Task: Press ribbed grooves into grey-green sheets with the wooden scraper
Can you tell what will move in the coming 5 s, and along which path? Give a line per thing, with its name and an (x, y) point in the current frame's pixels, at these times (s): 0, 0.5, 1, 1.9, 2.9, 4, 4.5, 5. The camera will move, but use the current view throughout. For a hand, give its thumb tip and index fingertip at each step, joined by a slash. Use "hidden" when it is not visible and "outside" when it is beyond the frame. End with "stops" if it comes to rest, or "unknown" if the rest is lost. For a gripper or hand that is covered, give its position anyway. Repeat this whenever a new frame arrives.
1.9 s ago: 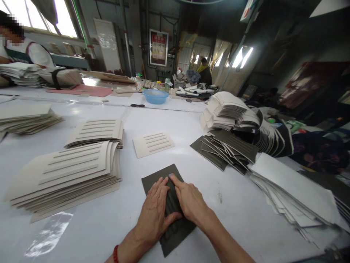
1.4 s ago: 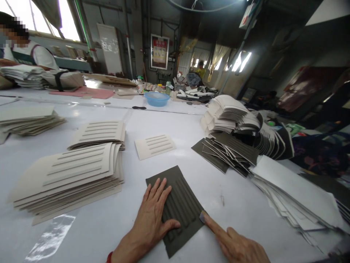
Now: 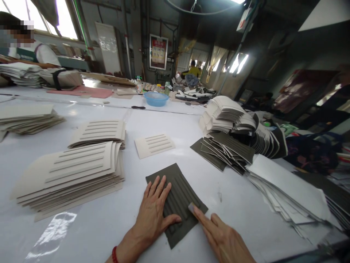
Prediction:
wooden scraper with metal blade: (196, 215) (194, 221) (170, 184) (181, 195) hidden (161, 177) hidden hidden
ribbed grey-green sheet: (176, 202) (174, 200) (172, 197) (172, 198) (172, 196) (171, 195) (172, 193) (171, 191)
left hand: (180, 218)/(172, 184) (178, 221)/(169, 183) (176, 214)/(166, 180) (172, 220)/(159, 181) (172, 224)/(156, 178) (174, 228)/(155, 177) (173, 223)/(155, 176) (171, 221)/(155, 176)
right hand: (208, 224)/(192, 206) (206, 235)/(191, 213) (175, 189)/(169, 179) (199, 203)/(179, 191) unknown

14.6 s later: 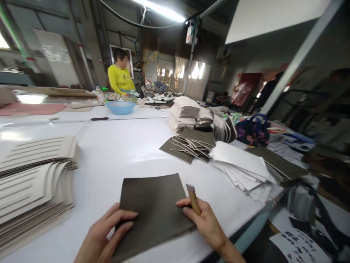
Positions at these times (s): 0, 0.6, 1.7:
wooden scraper with metal blade: (194, 201) (182, 195) (175, 185)
smooth grey-green sheet: (155, 212) (148, 203) (141, 196)
left hand: (130, 221)/(134, 218) (126, 214)/(130, 212) (120, 216)/(122, 201)
right hand: (183, 209)/(177, 205) (174, 206)/(169, 204) (170, 197)/(165, 190)

